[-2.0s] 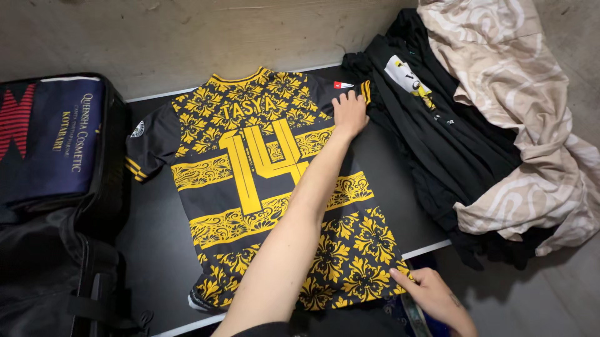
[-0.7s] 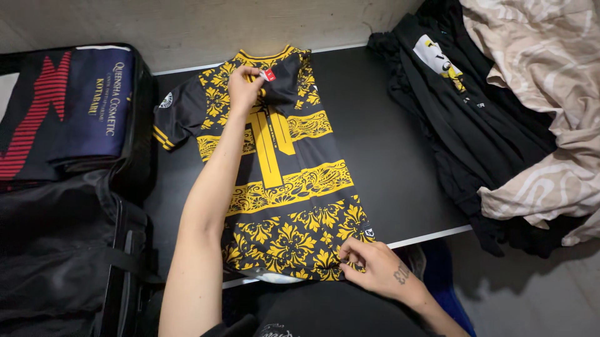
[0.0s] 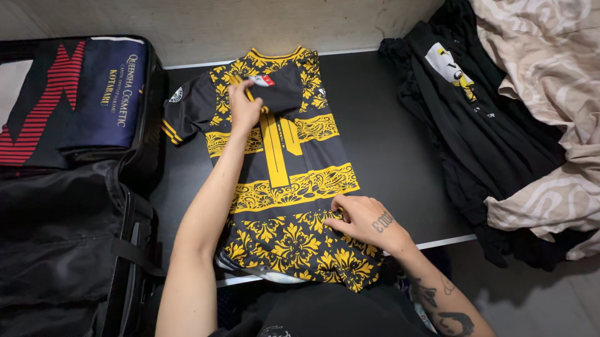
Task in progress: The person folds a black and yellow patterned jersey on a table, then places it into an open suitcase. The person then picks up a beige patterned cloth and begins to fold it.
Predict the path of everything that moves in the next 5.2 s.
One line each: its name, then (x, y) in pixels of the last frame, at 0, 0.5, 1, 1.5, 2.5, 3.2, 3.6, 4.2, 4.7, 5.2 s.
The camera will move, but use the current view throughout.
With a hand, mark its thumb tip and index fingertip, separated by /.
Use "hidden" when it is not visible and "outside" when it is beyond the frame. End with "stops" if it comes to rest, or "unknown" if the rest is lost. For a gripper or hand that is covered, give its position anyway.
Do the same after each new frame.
black and yellow patterned jersey: (279, 168) (289, 171) (288, 164) (288, 168) (290, 166) (284, 168) (269, 169) (261, 176) (258, 177) (254, 178)
left hand: (258, 99)/(251, 83) (254, 88)/(243, 81) (245, 79)/(234, 67) (253, 79)/(235, 68) (337, 127)/(333, 118) (296, 118)/(291, 98) (233, 198)/(213, 180) (217, 255)/(202, 259) (206, 280)/(189, 275) (199, 299)/(185, 290)
right hand: (327, 221)/(339, 211) (329, 112)/(329, 109) (305, 64)/(304, 48) (318, 69)/(315, 58) (319, 60)/(322, 55) (300, 55)/(307, 44) (183, 119)/(188, 96) (163, 84)/(171, 87) (177, 61)/(170, 73) (161, 77)/(166, 79)

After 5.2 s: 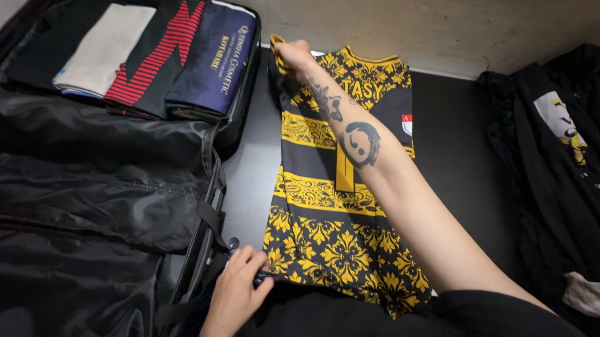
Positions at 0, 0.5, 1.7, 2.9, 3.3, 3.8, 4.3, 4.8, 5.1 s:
black and yellow patterned jersey: (342, 178) (338, 174) (354, 185) (362, 178) (364, 172) (364, 174) (367, 173) stops
left hand: (269, 279)/(260, 267) (246, 286)/(250, 263) (288, 278)/(276, 277) (359, 94)/(354, 76) (358, 85)/(341, 64) (342, 77)/(335, 59) (333, 61)/(323, 44) (333, 70)/(332, 53) (356, 86)/(347, 67)
right hand: (276, 52)/(279, 55) (307, 52)/(304, 50) (342, 47)/(340, 50) (390, 81)/(390, 77) (399, 83)/(398, 85) (398, 74)/(400, 69) (346, 112)/(345, 99) (336, 131)/(341, 121) (370, 115)/(377, 95)

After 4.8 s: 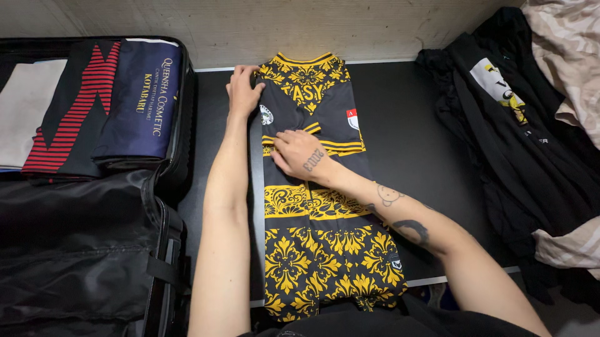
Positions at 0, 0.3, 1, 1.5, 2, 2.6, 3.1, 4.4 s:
black and yellow patterned jersey: (323, 183) (324, 185) (324, 185) (323, 185) (323, 188) (331, 200) (332, 209) (329, 168)
left hand: (263, 85)/(258, 69) (290, 97)/(277, 80) (298, 106)/(284, 84) (293, 95)/(268, 71) (292, 115)/(274, 93) (298, 264)/(293, 225) outside/(305, 305) (290, 167)/(284, 150)
right hand: (274, 152)/(277, 139) (304, 127)/(305, 106) (316, 147)/(315, 133) (293, 157)/(301, 122) (329, 153)/(336, 118) (370, 207)/(368, 173) (419, 317)/(388, 301) (382, 161)/(382, 141)

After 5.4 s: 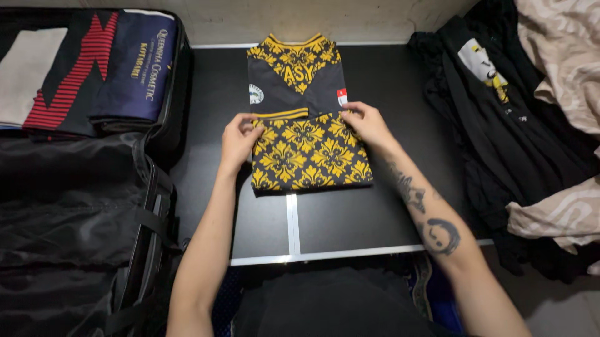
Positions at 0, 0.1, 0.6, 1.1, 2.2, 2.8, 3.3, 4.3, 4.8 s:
black and yellow patterned jersey: (305, 120) (306, 122) (303, 119) (303, 114) (300, 117) (311, 152) (314, 158) stops
left hand: (264, 128)/(258, 118) (267, 131)/(257, 119) (262, 122)/(255, 115) (261, 118)/(254, 110) (312, 167)/(292, 127) (325, 214)/(304, 168) (308, 244)/(296, 194) (267, 252)/(268, 242) (266, 250)/(269, 237)
right hand: (343, 117)/(342, 109) (338, 120)/(342, 109) (337, 118)/(345, 102) (344, 111)/(347, 100) (310, 152)/(323, 115) (326, 195)/(339, 154) (356, 199)/(362, 159) (390, 237)/(386, 227) (390, 233)/(386, 224)

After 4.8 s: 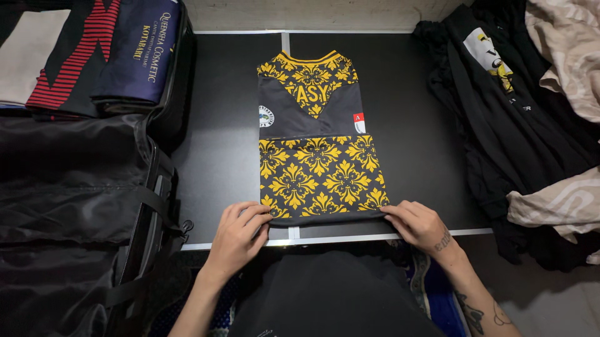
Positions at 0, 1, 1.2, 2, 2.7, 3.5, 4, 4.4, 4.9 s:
black and yellow patterned jersey: (317, 140) (316, 140) (318, 157) (313, 114) (313, 109) (313, 116) stops
left hand: (265, 228)/(268, 215) (267, 228)/(268, 218) (264, 243)/(266, 231) (265, 75)/(262, 72) (306, 110)/(293, 83) (321, 140)/(308, 105) (301, 129)/(278, 99) (266, 116)/(256, 118) (264, 102)/(256, 104)
right hand: (388, 215)/(384, 206) (389, 218)/(386, 209) (398, 234)/(393, 223) (358, 77)/(359, 72) (328, 102)/(343, 76) (313, 126)/(317, 104) (339, 122)/(351, 95) (362, 102)/(369, 103) (360, 93)/(366, 96)

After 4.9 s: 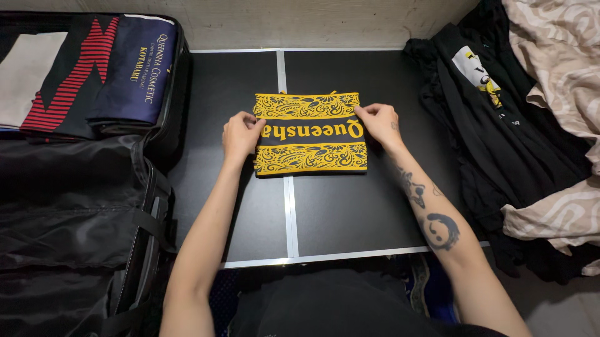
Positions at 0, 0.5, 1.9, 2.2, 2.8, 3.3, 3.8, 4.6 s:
black and yellow patterned jersey: (309, 133) (309, 127) (312, 130) (311, 130) (310, 128) (309, 127) (310, 127) (316, 147)
left hand: (263, 122)/(254, 123) (261, 98)/(252, 102) (273, 103)/(265, 93) (288, 117)/(268, 95) (280, 172)/(279, 134) (262, 166)/(270, 153) (262, 160)/(268, 149) (264, 104)/(270, 98)
right hand: (357, 111)/(363, 113) (349, 94)/(358, 93) (341, 102)/(353, 89) (326, 114)/(346, 94) (349, 173)/(346, 141) (357, 167)/(357, 158) (362, 163)/(354, 148) (361, 100)/(357, 105)

